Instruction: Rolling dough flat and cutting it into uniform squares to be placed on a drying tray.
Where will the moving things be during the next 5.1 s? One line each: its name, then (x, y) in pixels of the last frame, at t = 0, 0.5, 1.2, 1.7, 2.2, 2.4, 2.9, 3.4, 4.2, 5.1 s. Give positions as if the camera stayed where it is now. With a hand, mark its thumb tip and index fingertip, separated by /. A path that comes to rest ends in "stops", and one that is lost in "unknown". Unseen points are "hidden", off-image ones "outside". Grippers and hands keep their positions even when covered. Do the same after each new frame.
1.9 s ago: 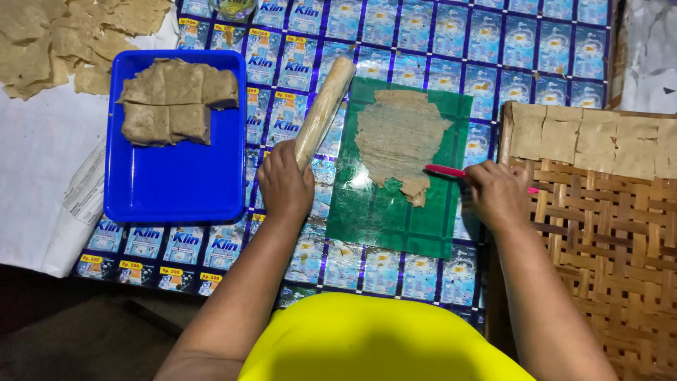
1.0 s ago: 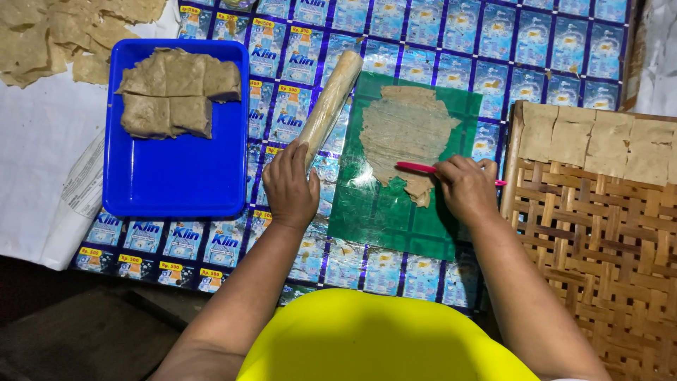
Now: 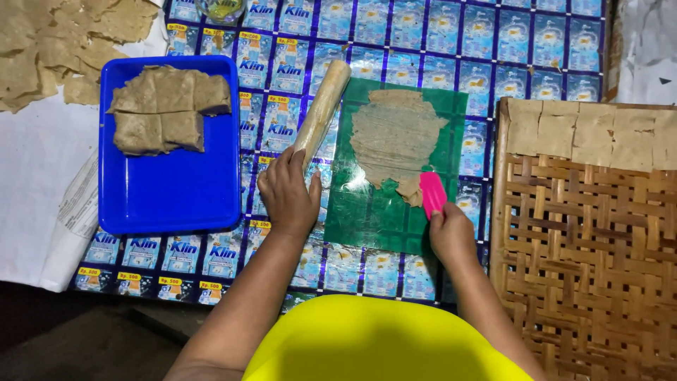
wooden rolling pin: (317, 120) (306, 128) stops
pink plastic spatula: (438, 212) (461, 191) (485, 118) (465, 113) (437, 110) (423, 111) (444, 109) (455, 101) (419, 195) (418, 182)
left hand: (316, 174)/(303, 153) (376, 209)/(382, 183) (370, 205)/(383, 192) stops
right hand: (435, 216)/(438, 217) (457, 202)/(453, 197) (479, 119)/(478, 121) (458, 115)/(457, 115) (427, 115)/(426, 112) (414, 113)/(413, 111) (438, 111)/(441, 105) (444, 102)/(452, 100) (418, 194)/(427, 194) (418, 179)/(429, 172)

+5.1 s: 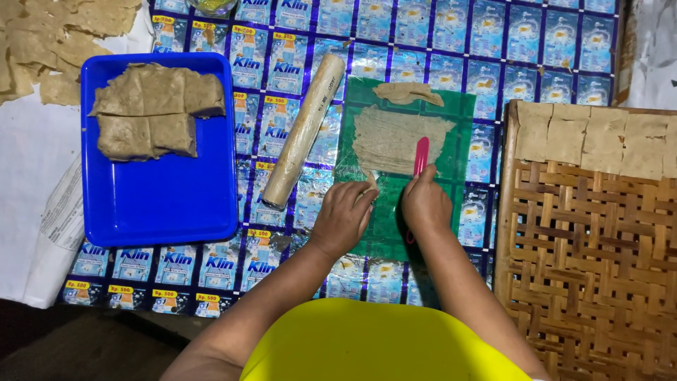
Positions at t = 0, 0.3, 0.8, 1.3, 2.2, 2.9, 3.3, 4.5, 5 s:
pink plastic spatula: (417, 182) (419, 170) (423, 163) (391, 195) (389, 186) (393, 153) (420, 174) (473, 130) (454, 143)
left hand: (370, 204)/(377, 190) (372, 204)/(378, 190) (369, 203)/(375, 191) (365, 201)/(369, 195) (364, 200)/(371, 193) (365, 201)/(370, 194) (366, 201)/(370, 194) (357, 191)/(363, 180) (384, 165)/(393, 154)
right hand: (417, 179)/(429, 173) (418, 165)/(429, 162) (421, 160)/(429, 169) (389, 194)/(399, 192) (387, 184)/(397, 179) (392, 146)/(402, 143) (414, 175)/(424, 171) (479, 133)/(475, 127) (456, 141)/(457, 149)

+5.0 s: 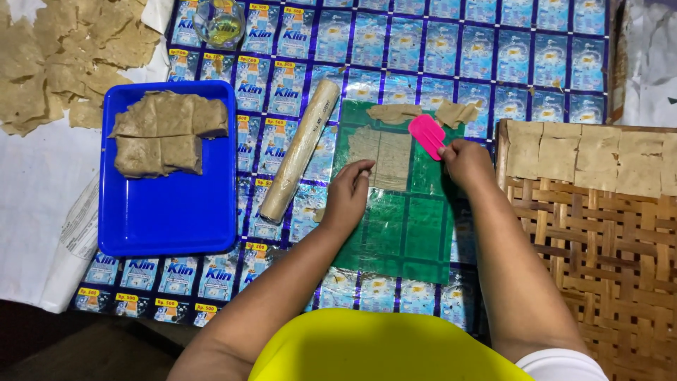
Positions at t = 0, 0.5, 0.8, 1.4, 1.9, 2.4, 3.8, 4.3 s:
pink plastic spatula: (445, 155) (421, 169) (429, 174) (447, 183) (449, 175) (455, 171) stops
cut rectangular dough piece: (394, 161) (396, 165) (380, 165) (373, 189) (416, 209) (584, 240) outside outside
left hand: (365, 176)/(375, 164) (356, 142)/(378, 150) (345, 140)/(372, 147) (351, 162)/(361, 175) (415, 152)/(411, 186) (492, 209)/(493, 202) (501, 229)/(501, 206) (496, 230)/(500, 207)
right hand: (444, 152)/(446, 160) (425, 175)/(420, 166) (434, 194)/(425, 169) (433, 194)/(438, 180) (469, 194)/(436, 197) (644, 243)/(607, 231) outside outside

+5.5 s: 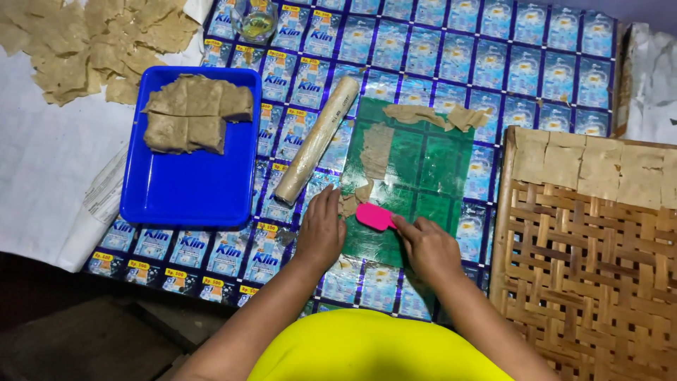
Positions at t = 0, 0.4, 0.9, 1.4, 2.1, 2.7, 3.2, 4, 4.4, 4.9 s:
wooden rolling pin: (316, 140) (316, 140) (316, 140) (316, 140) (316, 140) (316, 140) (333, 138) (401, 135) (403, 123) (396, 138)
pink plastic spatula: (398, 225) (411, 165) (487, 148) (467, 132) (453, 161) (437, 164) (380, 244) stops
thin ragged dough sheet: (376, 150) (376, 130) (407, 137) (409, 130) (410, 137) (402, 137) (403, 131) (400, 138) (399, 142) (397, 136)
left hand: (339, 218)/(339, 191) (352, 190)/(354, 173) (397, 137)/(399, 128) (393, 110)/(399, 92) (395, 156)/(408, 126) (385, 147)/(391, 122) (325, 159)/(327, 124) (385, 112)/(382, 94) (382, 80)/(381, 53) (377, 127)/(376, 101)
right hand: (402, 235)/(395, 225) (412, 168)/(407, 160) (486, 166)/(485, 150) (469, 141)/(464, 135) (445, 191)/(451, 162) (434, 192)/(434, 166) (416, 206)/(420, 208) (431, 121)/(444, 100) (434, 84)/(451, 59) (417, 131)/(446, 102)

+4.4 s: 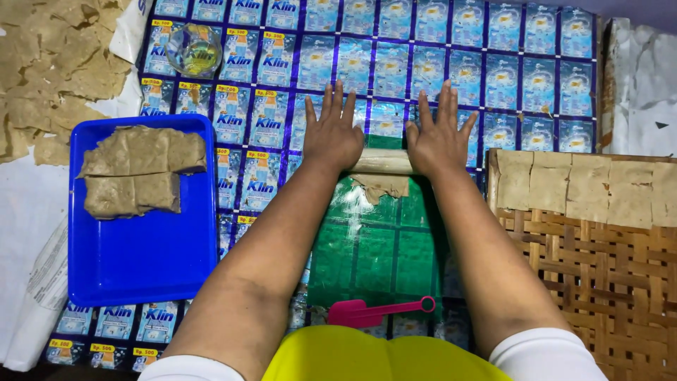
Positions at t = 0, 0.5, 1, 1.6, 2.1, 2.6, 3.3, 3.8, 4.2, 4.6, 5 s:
wooden rolling pin: (383, 162) (377, 181) (378, 191) (376, 176) (375, 183) (375, 201) (371, 214) (373, 195) (371, 212) (365, 225) (369, 190)
thin ragged dough sheet: (381, 181) (378, 177) (377, 183) (375, 188) (374, 176) (374, 183) (372, 186) (373, 187) (373, 190) (371, 192) (371, 184)
left hand: (356, 123)/(352, 94) (357, 173)/(352, 145) (354, 190)/(352, 168) (350, 153)/(345, 127) (341, 192)/(345, 165) (356, 191)/(349, 165) (344, 219)/(338, 190) (353, 174)/(340, 150) (348, 202)/(336, 173) (341, 240)/(329, 206) (348, 166)/(332, 142)
right hand: (410, 122)/(424, 93) (398, 171)/(424, 139) (399, 194)/(423, 163) (402, 152)/(417, 126) (403, 201)/(407, 163) (399, 193)/(418, 171) (396, 224)/(417, 191) (394, 183)/(416, 160) (391, 217)/(419, 183) (385, 248)/(411, 212) (388, 181)/(414, 154)

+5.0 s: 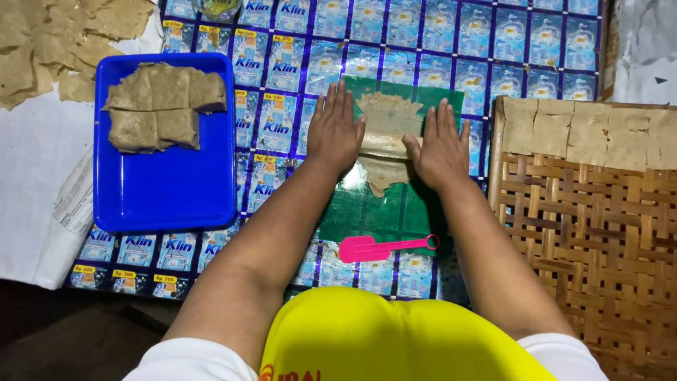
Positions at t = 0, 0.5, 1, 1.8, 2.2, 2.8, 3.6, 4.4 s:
wooden rolling pin: (385, 146) (381, 190) (381, 141) (378, 160) (378, 163) (378, 174) (390, 111) (384, 122)
left hand: (365, 118)/(349, 94) (351, 210)/(344, 176) (360, 104)/(347, 71) (352, 157)/(346, 126) (353, 172)/(345, 140) (351, 196)/(341, 162) (364, 59)/(349, 27) (353, 95)/(347, 60)
right hand: (406, 136)/(432, 111) (401, 223)/(424, 187) (405, 123)/(424, 99) (397, 166)/(424, 130) (395, 180)/(424, 146) (393, 199)/(421, 165) (414, 68)/(437, 40) (411, 95)/(430, 61)

